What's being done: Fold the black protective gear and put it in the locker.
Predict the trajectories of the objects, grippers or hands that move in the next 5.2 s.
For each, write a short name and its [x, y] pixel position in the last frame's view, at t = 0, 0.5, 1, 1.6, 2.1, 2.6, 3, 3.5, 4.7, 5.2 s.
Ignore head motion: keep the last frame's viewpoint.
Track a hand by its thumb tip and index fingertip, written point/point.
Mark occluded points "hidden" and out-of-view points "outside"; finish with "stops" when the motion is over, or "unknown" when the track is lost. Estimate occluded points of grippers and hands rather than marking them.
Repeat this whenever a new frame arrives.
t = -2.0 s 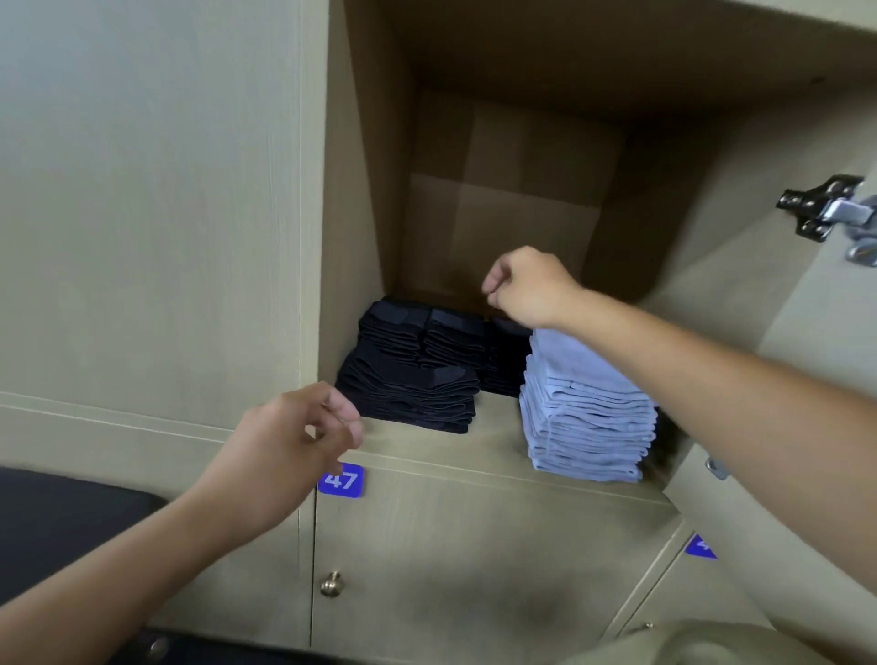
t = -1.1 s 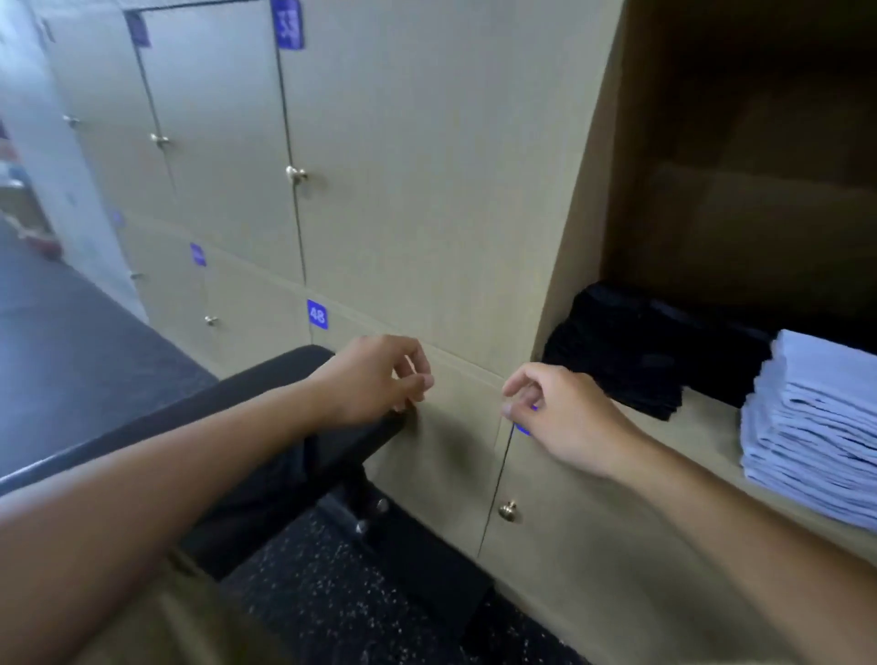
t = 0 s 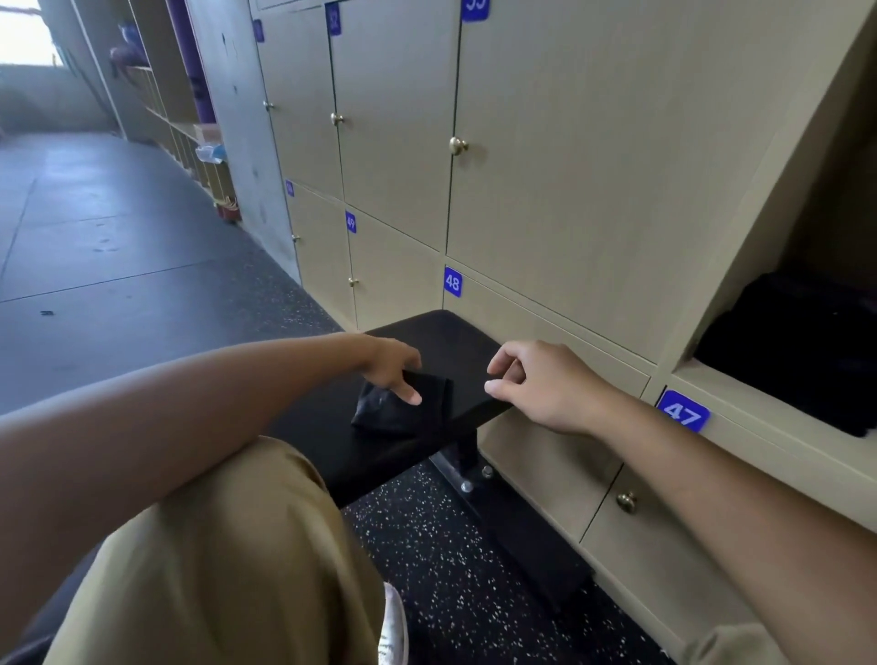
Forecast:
folded black knee sleeve: [401, 406] [439, 407] [578, 390] [870, 368] outside outside outside outside outside outside
left hand: [422, 399]/[413, 371] [450, 391]/[438, 379] [595, 356]/[570, 352] outside outside outside outside outside outside outside
right hand: [485, 381]/[490, 375] [513, 385]/[518, 378] [604, 379]/[617, 358] outside outside outside outside outside outside outside

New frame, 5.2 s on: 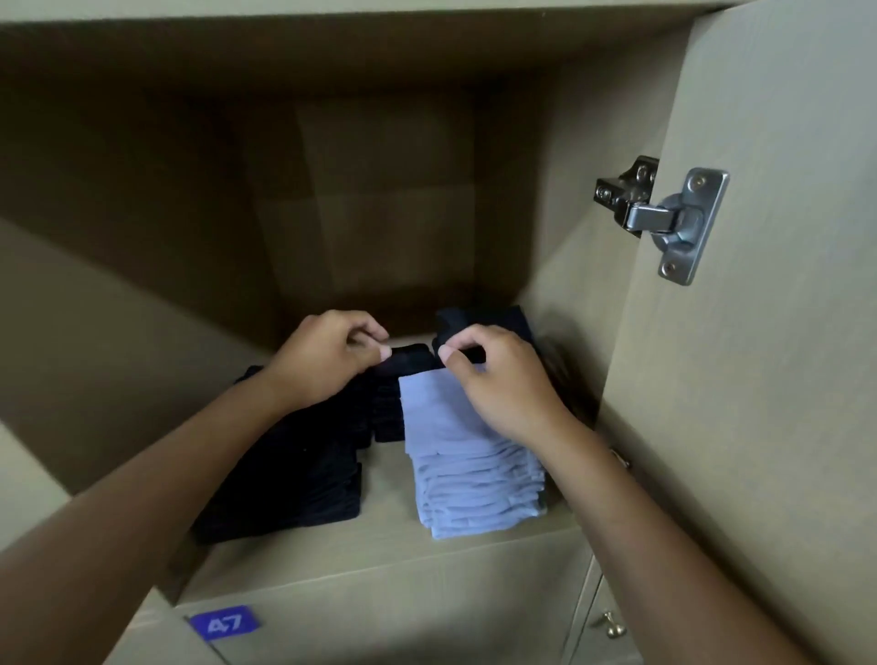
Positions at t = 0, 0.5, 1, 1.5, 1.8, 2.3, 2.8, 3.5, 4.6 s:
left hand: [389, 351]/[388, 344] [195, 522]/[198, 518] outside unknown
right hand: [446, 347]/[445, 351] [316, 451]/[317, 452] outside unknown

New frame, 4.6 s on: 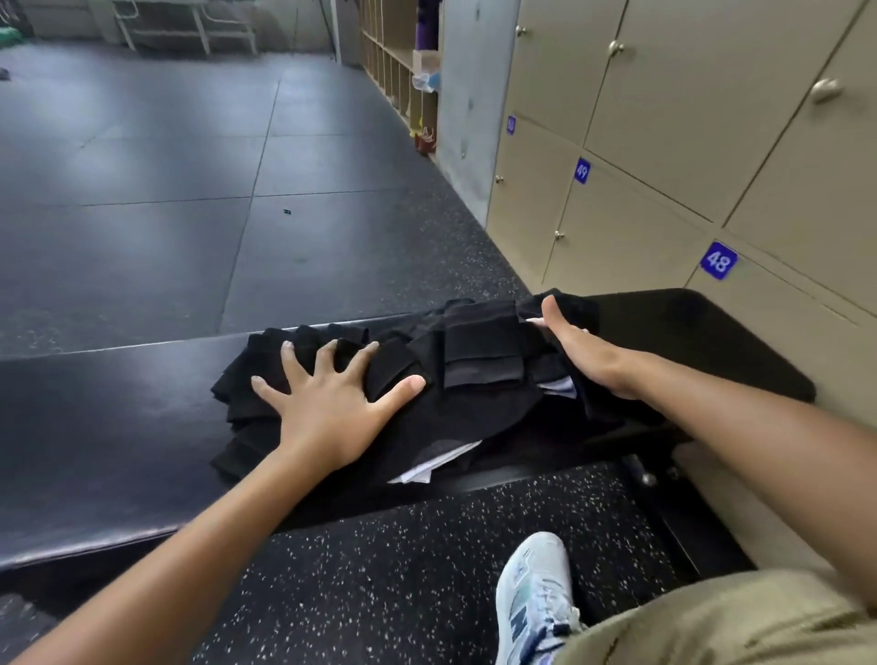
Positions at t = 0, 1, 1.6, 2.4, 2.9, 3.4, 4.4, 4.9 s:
pile of black protective gear: [425, 391] [590, 365] [846, 326] stops
black wrist wrap: hidden hidden [792, 373] [805, 354] outside outside outside outside
black wrist wrap: [482, 346] [482, 346] [482, 346] [684, 301] [781, 379] [787, 388] outside outside
left hand: [417, 379]/[373, 341] [611, 352]/[536, 322] [675, 319]/[617, 286] [721, 278]/[687, 290] [807, 367]/[777, 362] [813, 384]/[794, 361] outside outside
right hand: [548, 293]/[524, 316] [717, 280]/[673, 312] [784, 349]/[787, 349] [826, 369]/[818, 370] outside outside outside outside

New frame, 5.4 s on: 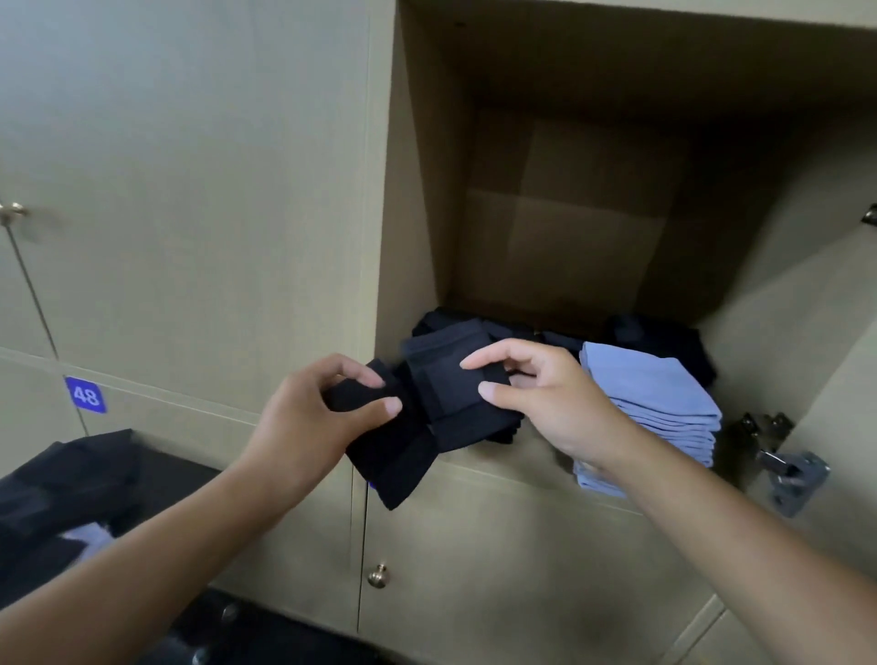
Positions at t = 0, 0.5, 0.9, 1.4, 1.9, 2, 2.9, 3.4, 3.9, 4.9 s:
black wrist wrap: [459, 384] [462, 429] [409, 392] [451, 340] [452, 298] [447, 298] [441, 318] [447, 313] stops
black wrist wrap: [388, 439] [389, 493] [377, 476] [367, 453] [361, 435] [362, 436] [363, 442] [369, 429] [444, 406] [439, 422]
left hand: [394, 403]/[381, 391] [423, 396]/[398, 423] [364, 384]/[358, 417] [365, 409]/[358, 406] [358, 409]/[351, 393] [358, 408]/[349, 393] [355, 411]/[347, 393] [355, 405]/[345, 368] [423, 381]/[420, 363] [426, 372]/[441, 374]
right hand: [479, 390]/[461, 369] [439, 398]/[454, 357] [427, 406]/[446, 380] [483, 331]/[461, 321] [471, 291]/[467, 281] [463, 292]/[462, 283] [443, 309]/[454, 306] [401, 397]/[400, 390] [445, 382]/[449, 374] [490, 433]/[491, 405]

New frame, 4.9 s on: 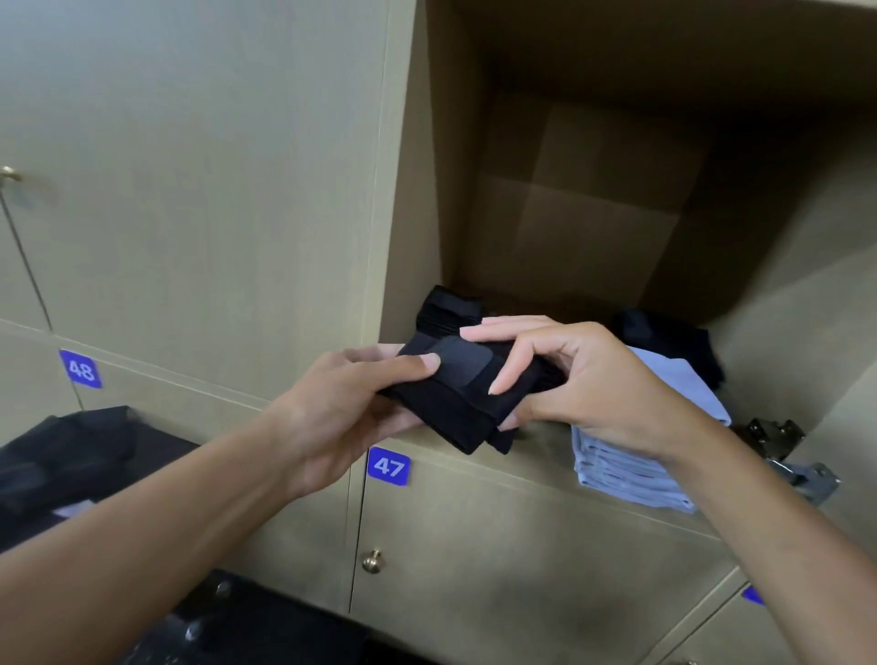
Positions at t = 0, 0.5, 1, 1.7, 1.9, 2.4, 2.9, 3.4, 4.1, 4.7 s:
black wrist wrap: [445, 418] [431, 447] [425, 466] [432, 399] [436, 401] [441, 398] [426, 400] [437, 395] [521, 322] [596, 294]
black wrist wrap: [463, 377] [457, 394] [448, 413] [553, 297] [581, 276] [526, 312] [511, 322] hidden hidden [519, 317]
left hand: [433, 365]/[448, 368] [430, 381]/[426, 357] [438, 383]/[424, 356] [429, 367]/[422, 359] [435, 373]/[428, 361] [440, 375]/[432, 359] [426, 377]/[422, 361] [422, 370]/[404, 343] [447, 373]/[437, 354] [452, 393]/[449, 386]
right hand: [497, 431]/[500, 403] [462, 383]/[461, 348] [442, 418]/[454, 382] [572, 296]/[554, 267] [597, 274]/[592, 256] [550, 306]/[538, 298] [529, 322]/[529, 317] [479, 314]/[478, 311] [537, 313]/[527, 300] [616, 290]/[605, 274]

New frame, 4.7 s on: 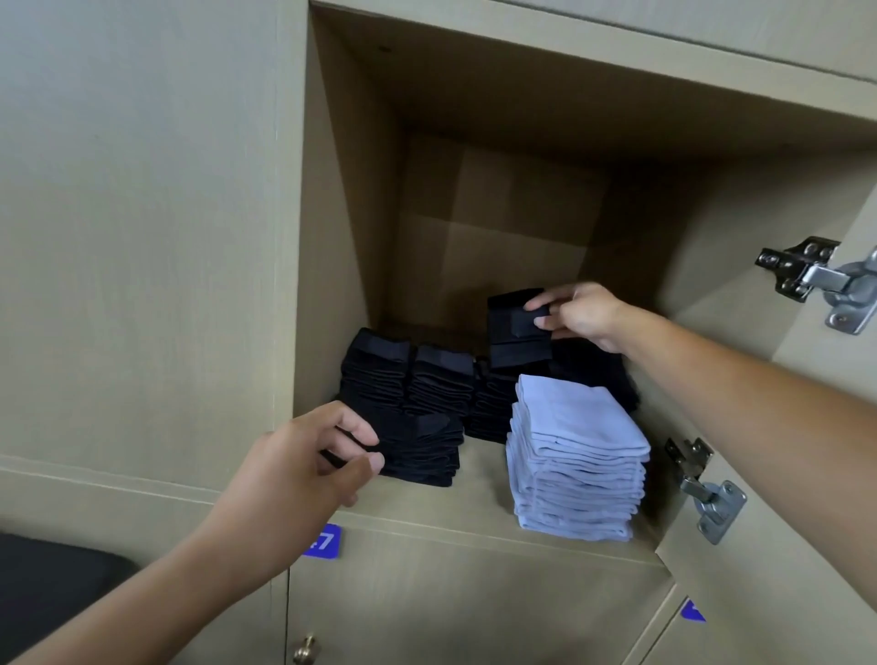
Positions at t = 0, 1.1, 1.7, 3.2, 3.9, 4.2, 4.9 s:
black wrist wrap: [519, 329] [497, 366] [499, 368] hidden hidden hidden hidden
black knee sleeve: hidden hidden hidden outside outside outside [105, 529]
left hand: [378, 455]/[374, 447] [384, 478]/[382, 466] [366, 483]/[362, 472] outside outside outside outside
right hand: [538, 323]/[526, 309] [522, 372]/[510, 364] [493, 341]/[498, 336] [159, 617]/[161, 592] [145, 614]/[125, 589] [152, 587]/[141, 557] [145, 590]/[155, 530]

